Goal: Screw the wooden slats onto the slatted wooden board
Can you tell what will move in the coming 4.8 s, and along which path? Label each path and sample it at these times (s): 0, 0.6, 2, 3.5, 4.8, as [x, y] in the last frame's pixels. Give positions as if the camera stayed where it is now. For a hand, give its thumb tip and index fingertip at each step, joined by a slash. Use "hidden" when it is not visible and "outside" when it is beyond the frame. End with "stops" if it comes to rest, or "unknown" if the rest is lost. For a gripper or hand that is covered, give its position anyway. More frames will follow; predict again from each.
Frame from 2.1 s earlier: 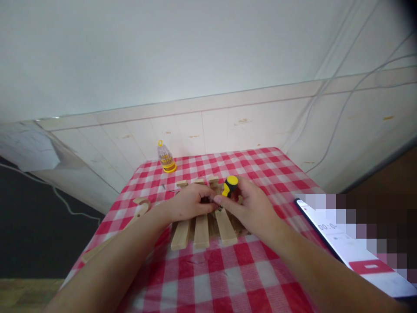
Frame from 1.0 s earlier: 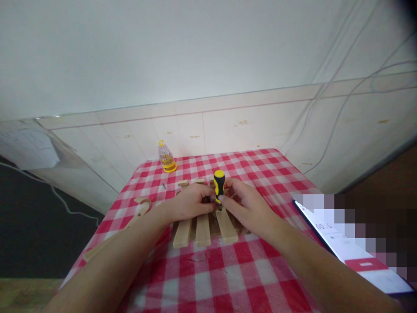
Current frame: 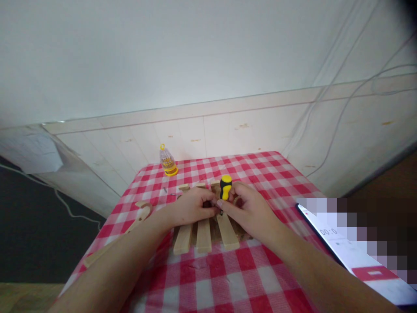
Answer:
yellow and black screwdriver: [225, 188] [244, 177] [222, 206] [106, 297] [169, 262]
curved wooden slat: [121, 237] [121, 237] [121, 237] [119, 245] [166, 183]
left hand: [216, 209]/[217, 210] [214, 210]/[218, 213] [204, 195]/[211, 199] [83, 300]/[75, 266] [148, 275]/[166, 263]
right hand: [220, 200]/[229, 204] [232, 184]/[236, 184] [222, 211]/[213, 202] [86, 300]/[103, 279] [154, 295]/[152, 248]

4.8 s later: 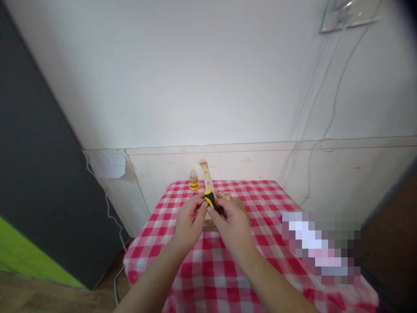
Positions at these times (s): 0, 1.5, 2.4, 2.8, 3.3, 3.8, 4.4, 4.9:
yellow and black screwdriver: [212, 203] hidden [247, 192] [248, 192] [249, 192] [258, 193] [250, 196] [248, 200]
curved wooden slat: [208, 181] [243, 215] [242, 219] [243, 217] stops
left hand: [206, 205]/[210, 206] [230, 206]/[241, 207] [232, 205]/[242, 210] [232, 205]/[242, 211] [232, 206]/[241, 211] [230, 207]/[240, 210] [226, 200]/[236, 205] [229, 205]/[237, 210]

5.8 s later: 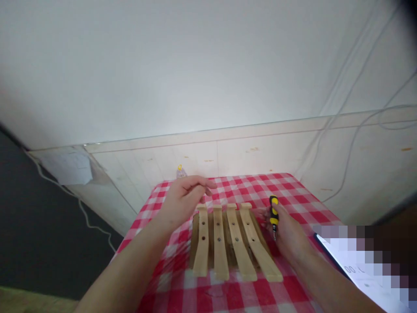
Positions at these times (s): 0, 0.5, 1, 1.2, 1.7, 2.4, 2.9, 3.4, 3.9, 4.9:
yellow and black screwdriver: [274, 216] [270, 220] [266, 225] [258, 237] [271, 210] [303, 200] [262, 209] [251, 209] [248, 212] [250, 209]
curved wooden slat: [255, 244] [255, 244] [255, 244] [255, 244] [255, 244] [255, 244] [257, 235] [251, 231] [254, 250] [253, 251]
small metal screw: hidden hidden hidden hidden hidden hidden hidden [240, 220] [241, 224] [241, 229]
left hand: [202, 188]/[213, 190] [190, 217]/[187, 222] [188, 219]/[188, 214] [188, 214]/[189, 214] [202, 213]/[198, 218] [209, 193]/[207, 195] [207, 200]/[206, 201] [236, 216]/[238, 229] [241, 226]/[239, 233] [240, 226]/[240, 234]

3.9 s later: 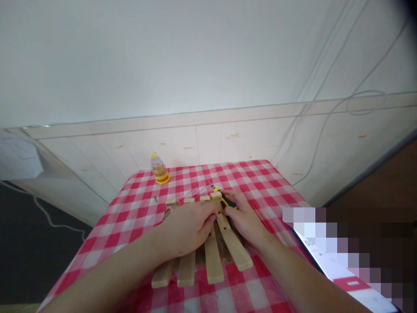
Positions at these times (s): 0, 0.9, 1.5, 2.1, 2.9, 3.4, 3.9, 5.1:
yellow and black screwdriver: [224, 199] [226, 196] [226, 195] [238, 202] [240, 216] [236, 212] [231, 217] [222, 215]
small metal screw: [213, 213] [216, 217] hidden hidden [228, 203] hidden hidden hidden
left hand: [214, 214]/[213, 221] [214, 214]/[215, 222] [218, 214]/[217, 214] [219, 218]/[223, 219] [221, 218]/[229, 200] [228, 229]/[223, 215] [223, 228]/[224, 223] [217, 219]/[216, 221]
right hand: [225, 211]/[220, 193] [222, 203]/[224, 198] [223, 199]/[223, 198] [239, 214]/[233, 179] [230, 212]/[224, 199] [229, 209]/[226, 196] [228, 213]/[220, 203] [228, 210]/[214, 200]

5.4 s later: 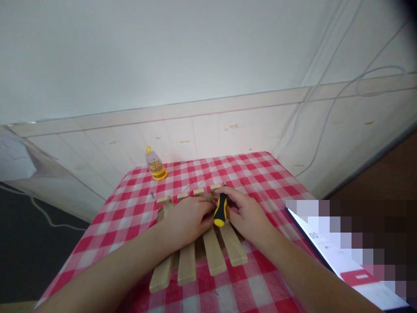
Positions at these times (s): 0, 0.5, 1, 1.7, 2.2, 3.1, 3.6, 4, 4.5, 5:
yellow and black screwdriver: [222, 209] [223, 208] [252, 183] [242, 186] [244, 185] [244, 184] [243, 185] [239, 187] [232, 189] [224, 180]
left hand: [216, 215]/[212, 219] [218, 214]/[215, 216] [217, 213]/[213, 215] [219, 217]/[215, 211] [219, 216]/[213, 213] [220, 216]/[217, 205] [216, 210]/[219, 208] [217, 209]/[217, 211] stops
right hand: [225, 206]/[213, 193] [228, 204]/[217, 191] [235, 189]/[232, 193] [228, 193]/[226, 199] [228, 190]/[228, 200] [229, 192]/[230, 200] [226, 194]/[227, 202] [223, 197]/[224, 201] [227, 199]/[220, 200] [218, 198]/[216, 185]

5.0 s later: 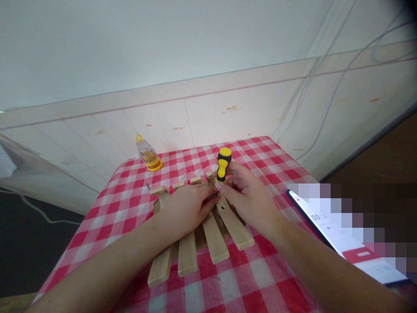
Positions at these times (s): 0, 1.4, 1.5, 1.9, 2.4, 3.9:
yellow and black screwdriver: [223, 166] [234, 168] [235, 168] [232, 171] [225, 166] [215, 163]
left hand: [216, 198]/[214, 200] [217, 198]/[219, 195] [217, 195]/[218, 196] [217, 191]/[216, 196] [215, 192]/[215, 197] [213, 190]/[213, 199]
right hand: [217, 185]/[214, 172] [226, 178]/[224, 172] [226, 178]/[223, 173] [223, 180]/[220, 176] [220, 179]/[215, 168] [210, 155]/[221, 157]

